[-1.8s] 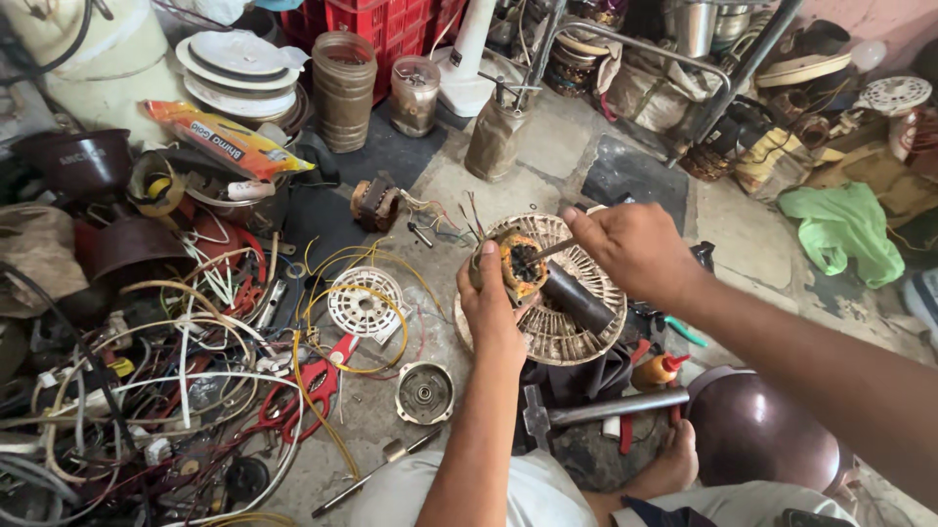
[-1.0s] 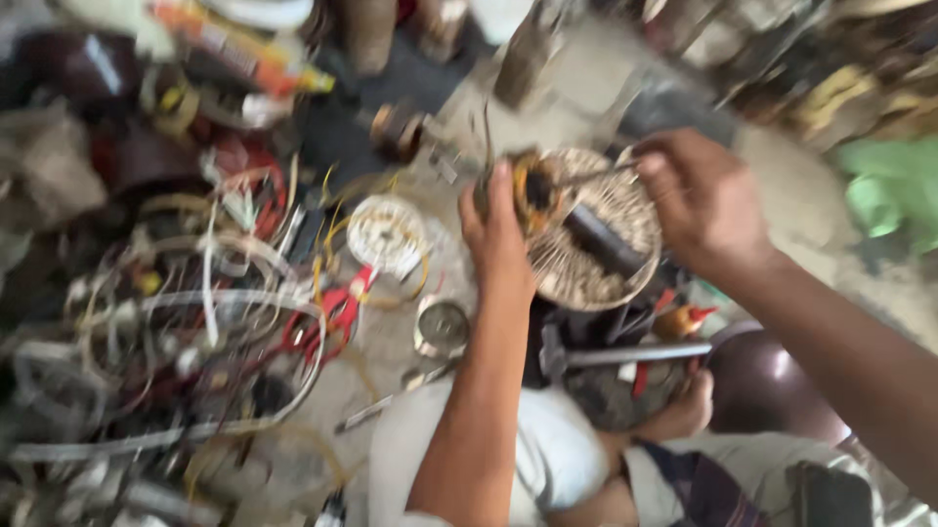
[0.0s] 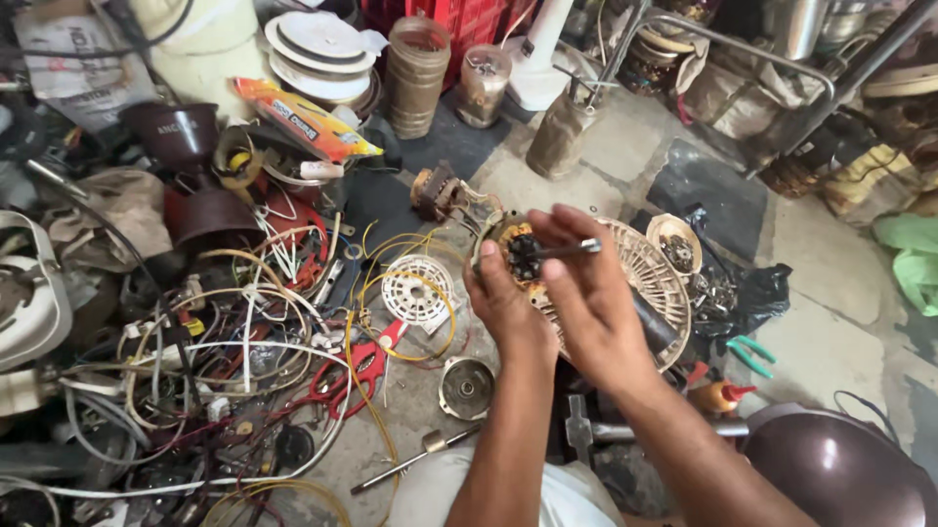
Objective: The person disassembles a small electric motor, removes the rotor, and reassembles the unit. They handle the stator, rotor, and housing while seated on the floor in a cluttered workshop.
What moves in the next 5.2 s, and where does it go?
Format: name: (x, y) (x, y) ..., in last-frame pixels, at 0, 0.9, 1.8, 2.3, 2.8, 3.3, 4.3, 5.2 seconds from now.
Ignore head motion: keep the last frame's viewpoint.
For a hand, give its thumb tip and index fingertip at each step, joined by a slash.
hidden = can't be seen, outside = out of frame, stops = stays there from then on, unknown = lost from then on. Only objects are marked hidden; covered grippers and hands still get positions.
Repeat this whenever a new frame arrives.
electric motor with shaft: (519, 255) (540, 261) (531, 254) (537, 244) (552, 254) (550, 245) (574, 251) (578, 264)
left hand: (482, 251)/(484, 236) (507, 247)/(499, 237) (541, 255)/(497, 240) (585, 267)/(457, 213) (549, 258)/(505, 218) (521, 252)/(497, 213) (553, 258)/(550, 217) (534, 253)/(578, 235)
right hand: (548, 266)/(560, 212) (602, 247)/(629, 251) (640, 265)/(663, 285) (667, 307)/(645, 342) (664, 317)/(668, 309) (681, 279)/(672, 329) (591, 313)/(629, 213) (658, 267)/(651, 220)

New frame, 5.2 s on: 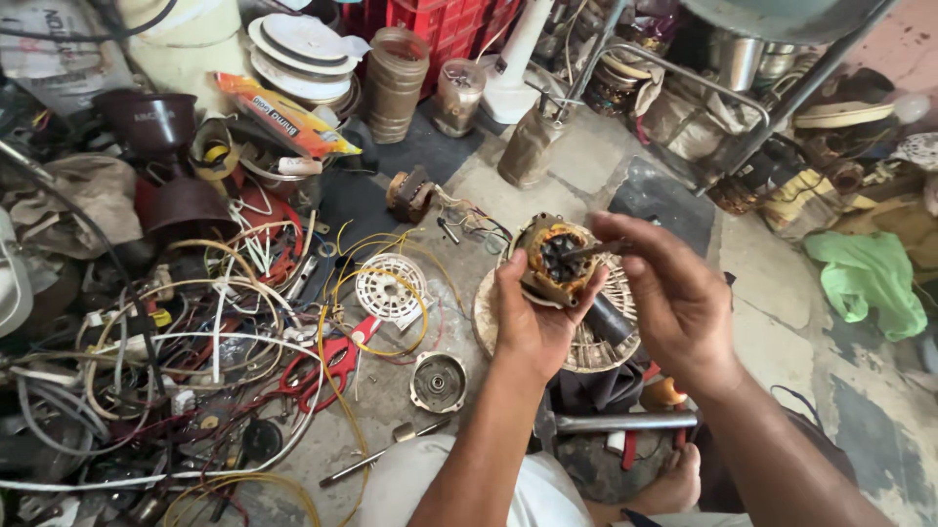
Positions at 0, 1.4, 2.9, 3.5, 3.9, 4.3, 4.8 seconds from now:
electric motor with shaft: (557, 259) (452, 235) (530, 250) (559, 270) (563, 273) (566, 277) (566, 280)
round metal motor end cover: (438, 382) (484, 395) (659, 283) (605, 284) (603, 281) (607, 284) (610, 289)
left hand: (516, 250)/(557, 236) (459, 242)/(411, 223) (565, 270)/(490, 227) (553, 265)/(519, 242) (538, 268)/(534, 247) (526, 261)/(561, 250) (522, 260)/(560, 250)
right hand: (630, 260)/(624, 217) (501, 384)/(506, 377) (653, 312)/(645, 260) (608, 318)/(622, 273) (597, 315)/(626, 265) (577, 339)/(636, 261) (583, 344)/(632, 264)

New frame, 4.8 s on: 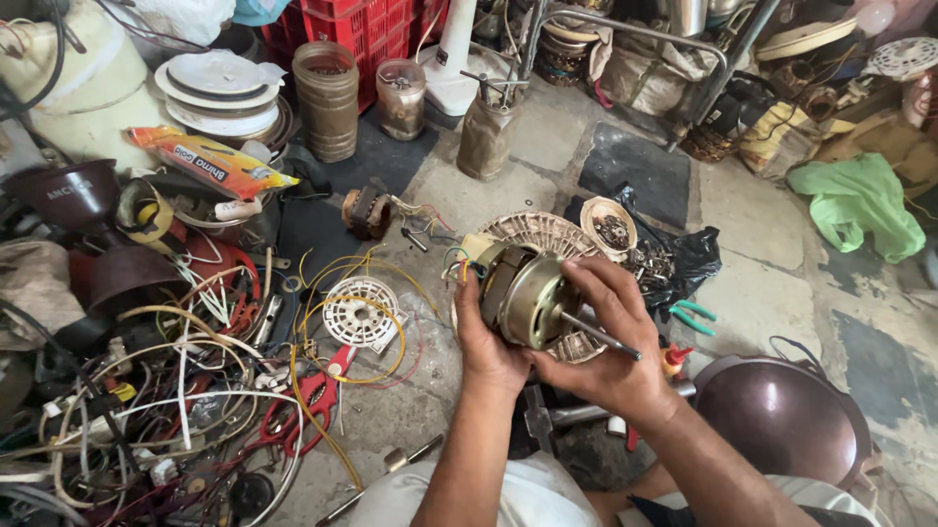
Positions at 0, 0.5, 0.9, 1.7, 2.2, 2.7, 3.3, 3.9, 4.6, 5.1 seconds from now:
electric motor with shaft: (509, 288) (514, 280) (521, 280) (566, 261) (551, 270) (521, 293) (524, 301) (541, 291) (506, 322) (539, 300)
round metal motor end cover: (539, 302) (535, 296) (544, 291) (609, 264) (596, 276) (494, 320) (494, 324) (530, 320) (476, 350) (529, 329)
left hand: (462, 274)/(504, 253) (475, 272)/(524, 255) (477, 267)/(520, 253) (511, 283)/(503, 244) (575, 299)/(514, 247) (447, 282)/(549, 269) (454, 285)/(556, 289) (468, 289)/(532, 275) (457, 274)/(528, 262) (473, 288)/(527, 262)
right hand: (534, 355)/(566, 265) (543, 358)/(556, 260) (540, 351)/(566, 241) (585, 304)/(607, 209) (563, 324)/(608, 217) (520, 377)/(585, 257) (513, 376)/(578, 280) (526, 363)/(581, 263) (466, 387)/(550, 300) (531, 356)/(579, 270)

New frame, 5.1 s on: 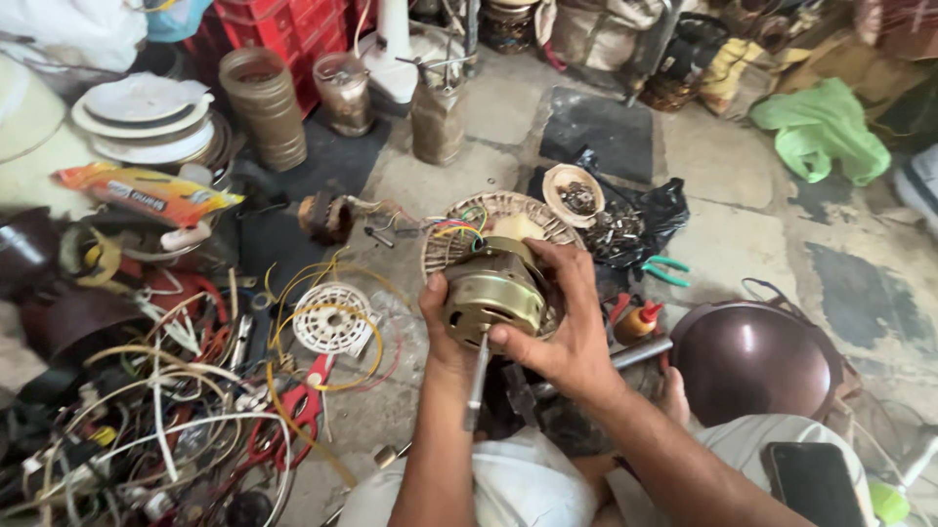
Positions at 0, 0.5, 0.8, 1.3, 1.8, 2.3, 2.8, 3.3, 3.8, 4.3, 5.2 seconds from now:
electric motor with shaft: (498, 278) (542, 261) (526, 258) (488, 248) (486, 247) (474, 246) (450, 235) (422, 237) (426, 236) stops
round metal motor end cover: (492, 309) (567, 285) (544, 274) (499, 256) (500, 255) (488, 251) (461, 241) stops
dark metal pipe: hidden hidden hidden (562, 285) (640, 238) (676, 232) (534, 292) (513, 279) (515, 287) stops
left hand: (431, 276)/(487, 240) (579, 341)/(508, 220) (553, 304)/(499, 227) (486, 269)/(464, 231) (493, 271)/(460, 225) (485, 271)/(446, 225) (459, 258)/(413, 232) (475, 258)/(388, 230) (480, 254)/(391, 225) stops
right hand: (492, 338)/(533, 242) (607, 278)/(566, 231) (579, 276)/(554, 224) (549, 267)/(559, 227) (599, 281)/(612, 256) (601, 272)/(627, 237) (537, 321)/(560, 278) (533, 295)/(547, 263) (545, 253)/(548, 248) (548, 248)/(552, 251) (556, 232)/(565, 284)

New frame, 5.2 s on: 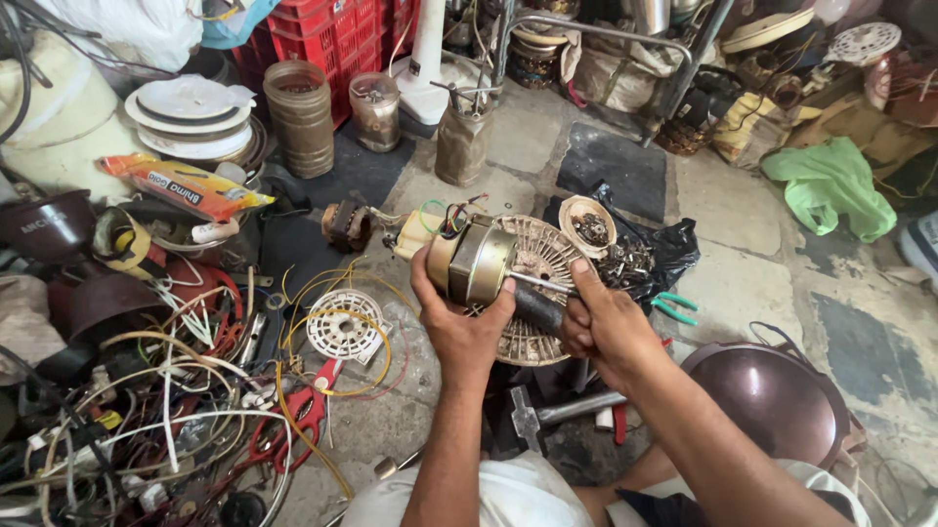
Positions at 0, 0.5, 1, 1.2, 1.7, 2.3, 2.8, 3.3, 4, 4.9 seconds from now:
electric motor with shaft: (463, 258) (462, 259) (467, 258) (470, 260) (479, 262) stops
round metal motor end cover: (492, 266) (490, 266) (496, 266) (499, 268) (508, 272) stops
left hand: (509, 283)/(429, 245) (504, 284)/(427, 245) (513, 287)/(436, 242) (516, 290)/(437, 246) (525, 292)/(449, 244) (527, 291)/(449, 251) (530, 295)/(459, 250) stops
right hand: (582, 266)/(587, 317) (568, 299)/(575, 290) (582, 282)/(589, 326) (583, 283)/(585, 319) (580, 291)/(581, 336) (587, 289)/(591, 333) (590, 296)/(591, 339) (585, 294)/(589, 321) (598, 290)/(605, 336) (587, 310)/(591, 303)

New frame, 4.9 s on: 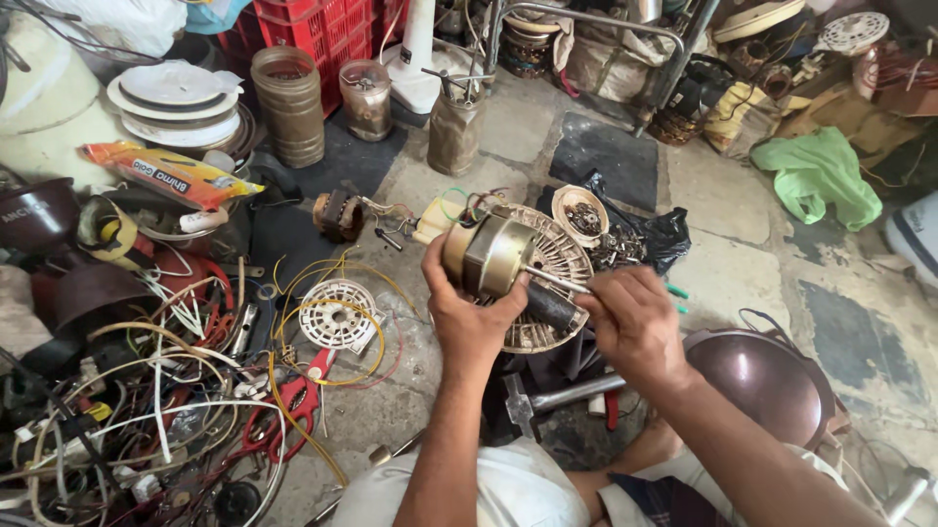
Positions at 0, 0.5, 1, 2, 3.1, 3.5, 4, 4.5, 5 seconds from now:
electric motor with shaft: (478, 252) (469, 251) (467, 250) (467, 254) (470, 264) (452, 250) (432, 255) (447, 250) (453, 247)
round metal motor end cover: (507, 259) (497, 257) (495, 257) (494, 259) (489, 272) (467, 255) (461, 254) (472, 249) (482, 248)
dark metal pipe: (551, 307) (551, 307) (551, 307) (548, 302) (528, 242) (562, 322) (534, 328) (538, 321) (538, 321)
left hand: (523, 276)/(451, 232) (515, 274)/(442, 234) (514, 272)/(438, 232) (513, 270)/(442, 236) (478, 265)/(454, 242) (444, 258)/(422, 243) (472, 259)/(396, 247) (487, 263)/(419, 239) (498, 260)/(428, 232)
right hand: (581, 295)/(585, 288) (575, 288)/(581, 279) (577, 291)/(583, 284) (551, 314)/(577, 274) (559, 269)/(568, 224) (536, 340)/(557, 299) (539, 353)/(555, 312) (544, 264)/(549, 256) (569, 264)/(575, 273)

